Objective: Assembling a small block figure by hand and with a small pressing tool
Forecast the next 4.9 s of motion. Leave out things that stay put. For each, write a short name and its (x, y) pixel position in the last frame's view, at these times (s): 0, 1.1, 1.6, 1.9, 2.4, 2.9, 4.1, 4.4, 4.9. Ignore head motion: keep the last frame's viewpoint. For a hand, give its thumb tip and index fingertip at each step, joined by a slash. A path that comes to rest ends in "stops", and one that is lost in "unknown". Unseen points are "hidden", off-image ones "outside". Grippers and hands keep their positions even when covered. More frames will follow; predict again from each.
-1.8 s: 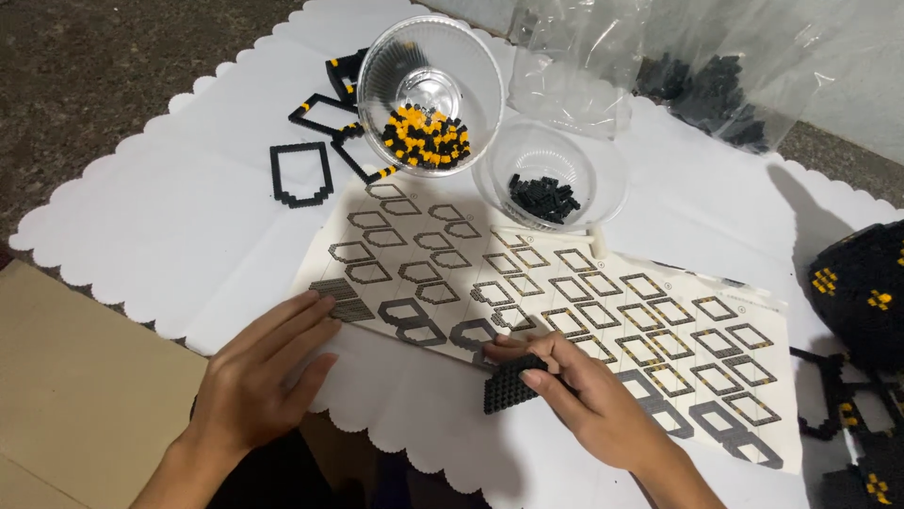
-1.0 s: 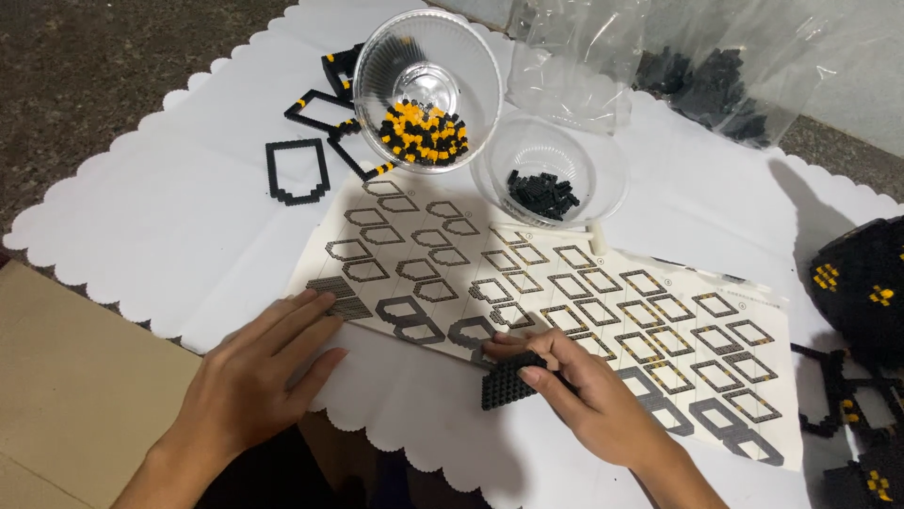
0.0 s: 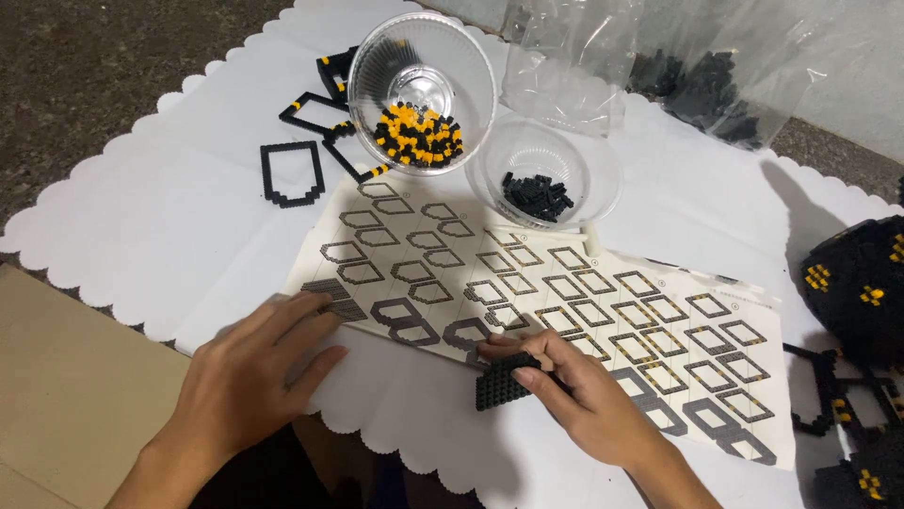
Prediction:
black studded block plate: (504, 382) (504, 382) (503, 381) (503, 381) (502, 379) (502, 380) (649, 266) stops
left hand: (334, 344)/(333, 325) (336, 342)/(339, 325) (337, 344)/(342, 325) (337, 344)/(345, 321) (336, 341)/(348, 322) (338, 340)/(353, 319) (578, 178)/(555, 170) (522, 195)/(528, 198) (537, 200)/(542, 201)
right hand: (524, 369)/(514, 375) (522, 369)/(510, 373) (522, 368)/(511, 372) (522, 368)/(509, 373) (522, 367)/(515, 374) (521, 367)/(514, 375) (673, 282)/(664, 277) (661, 287)/(661, 272) (661, 289)/(662, 270)

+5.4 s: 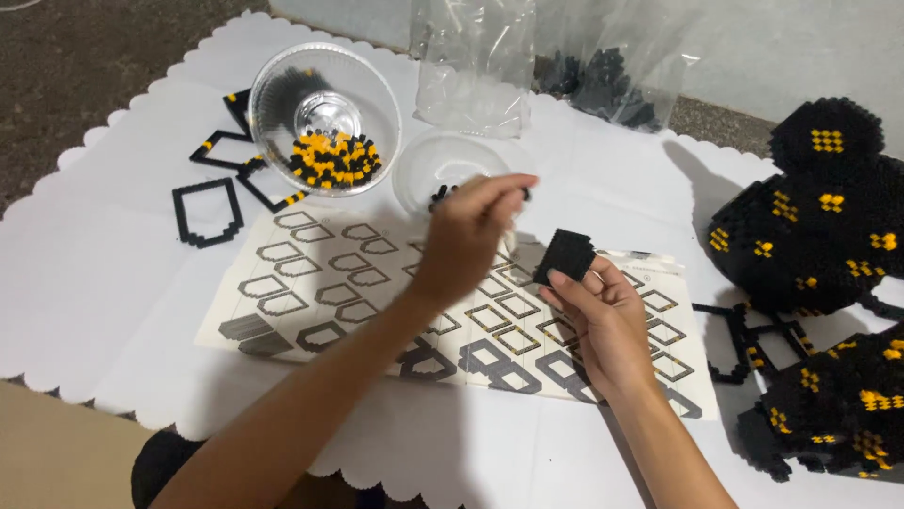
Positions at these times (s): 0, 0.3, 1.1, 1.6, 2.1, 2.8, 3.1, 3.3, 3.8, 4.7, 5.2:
black studded block plate: (565, 259) (577, 254) (540, 307) (540, 307) (541, 295) (564, 291) (567, 283) (566, 281) (567, 279) (564, 283) (561, 290)
tiny black brick: (525, 194) (541, 228) (553, 259) (587, 258) hidden hidden hidden hidden hidden hidden hidden
left hand: (515, 197)/(533, 188) (543, 236)/(546, 219) (554, 273)/(551, 254) (548, 276)/(550, 258) (538, 243)/(543, 232) (552, 252)/(552, 239) (556, 258)/(558, 244) (555, 257)/(557, 245) (553, 254)/(556, 238) (548, 257)/(551, 244) (546, 260)/(550, 251)
right hand: (561, 280)/(570, 260) (573, 266)/(575, 249) (543, 285)/(557, 251) (581, 270)/(587, 246) (527, 303)/(562, 263) (562, 279)/(571, 255) (584, 267)/(588, 248) (587, 269)/(589, 252) (586, 270)/(591, 252) (582, 271)/(589, 254) (573, 276)/(581, 257)

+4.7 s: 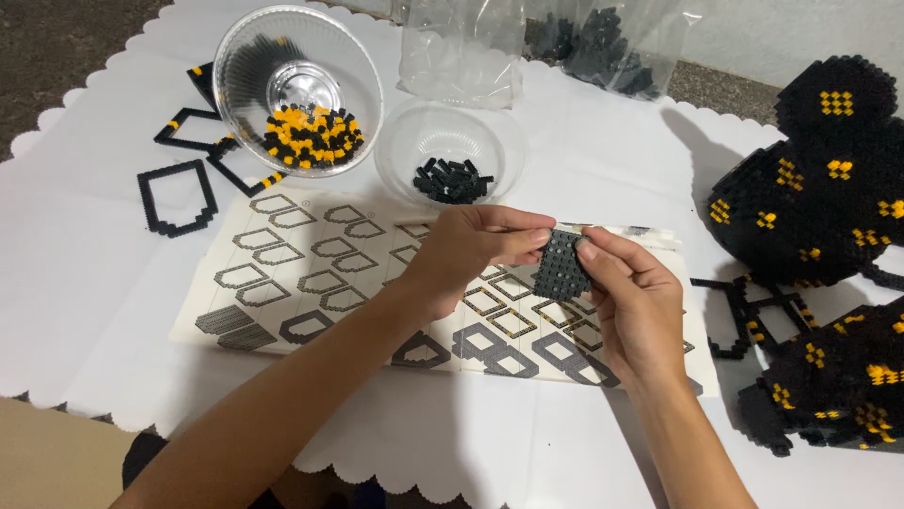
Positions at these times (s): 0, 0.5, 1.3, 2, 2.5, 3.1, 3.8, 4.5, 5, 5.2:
black studded block plate: (564, 264) (561, 272) (655, 231) (630, 236) (595, 250) (590, 252) (585, 253) (577, 257) (584, 255) (587, 259)
tiny black brick: hidden hidden (575, 257) (571, 240) (568, 227) (570, 233) hidden hidden hidden hidden
left hand: (546, 236)/(549, 222) (544, 240)/(548, 230) (544, 265)/(568, 233) (544, 277)/(548, 276) (565, 232)/(567, 224) (566, 243)/(562, 228) (562, 239)/(558, 227) (560, 243)/(563, 233) (568, 243)/(570, 234) (563, 255)/(570, 236)
right hand: (581, 250)/(589, 231) (572, 255)/(581, 235) (686, 227)/(686, 212) (640, 234)/(655, 209) (605, 251)/(615, 223) (594, 251)/(607, 220) (588, 250)/(599, 221) (577, 257)/(588, 226) (592, 256)/(597, 224) (594, 258)/(600, 228)

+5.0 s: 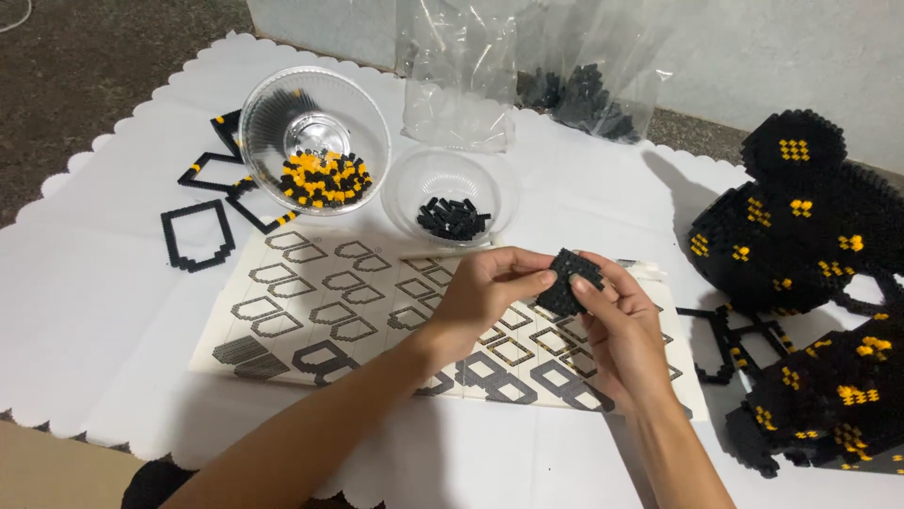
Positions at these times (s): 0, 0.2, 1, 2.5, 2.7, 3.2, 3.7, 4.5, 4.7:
tiny black brick: hidden hidden hidden hidden hidden (455, 207) (537, 261) (550, 275) (548, 275)
left hand: (554, 273)/(556, 265) (549, 284)/(556, 267) (541, 285)/(548, 270) (444, 232)/(451, 230) (448, 231)/(454, 230) (458, 207)/(460, 205) (535, 269)/(544, 256) (551, 290)/(544, 265) (546, 289)/(541, 266)
right hand: (577, 285)/(582, 255) (579, 287)/(584, 260) (558, 289)/(566, 259) (574, 282)/(579, 257) (574, 281)/(579, 256) (580, 278)/(584, 254) (592, 276)/(595, 251) (587, 278)/(597, 257) (584, 278)/(595, 256)

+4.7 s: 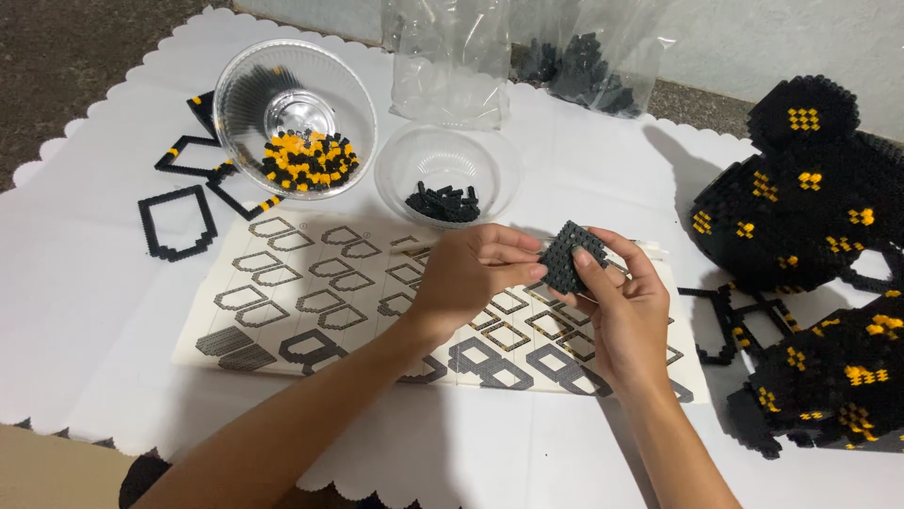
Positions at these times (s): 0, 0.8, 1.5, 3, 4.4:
black studded block plate: (572, 259) (569, 260) (566, 267) (543, 284) (541, 283)
small white hammer-shaped pressing tool: (411, 246) (411, 246) (411, 246) (528, 259) (531, 261)
left hand: (541, 270)/(536, 246) (544, 275)/(540, 245) (544, 282)/(546, 254) (512, 270)/(502, 273) (523, 271)/(514, 283)
right hand: (580, 257)/(592, 234) (579, 260)/(589, 235) (574, 268)/(582, 243) (539, 309)/(543, 246) (534, 311)/(540, 248)

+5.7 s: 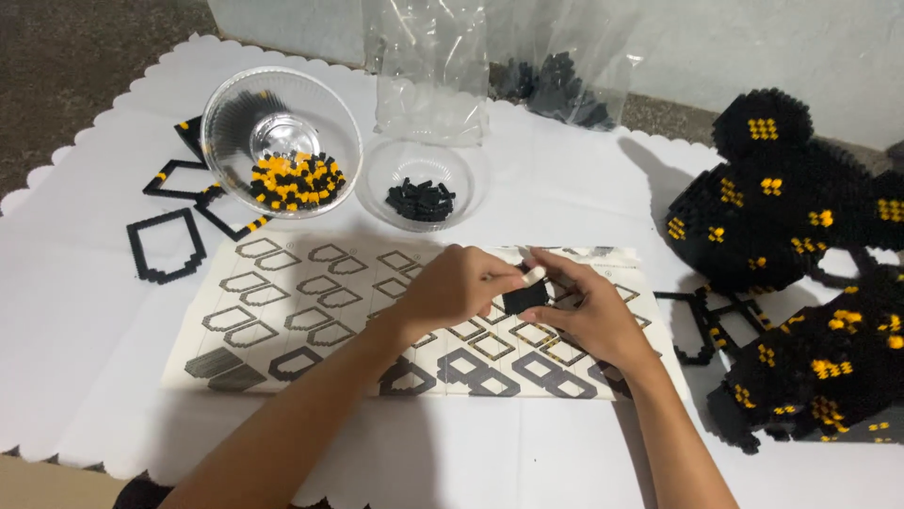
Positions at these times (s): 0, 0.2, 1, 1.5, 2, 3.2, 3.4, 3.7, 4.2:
black studded block plate: (525, 296) (525, 294) (531, 287) (523, 261) (527, 259) (566, 245) stops
small white hammer-shaped pressing tool: (530, 277) (525, 274) hidden hidden hidden (484, 263) stops
left hand: (521, 278)/(523, 280) (510, 277)/(517, 271) (519, 275)/(528, 250) (498, 253)/(498, 235) (506, 248)/(511, 233) (411, 236)/(431, 220) (410, 238)/(431, 224) (407, 237)/(428, 229) (417, 230)/(420, 236)
right hand: (516, 323)/(528, 258) (518, 321)/(527, 253) (547, 314)/(564, 218) (536, 302)/(553, 239) (534, 296)/(550, 241) (573, 274)/(575, 247) (565, 271)/(569, 245) (566, 271)/(567, 246) (558, 272)/(566, 250)

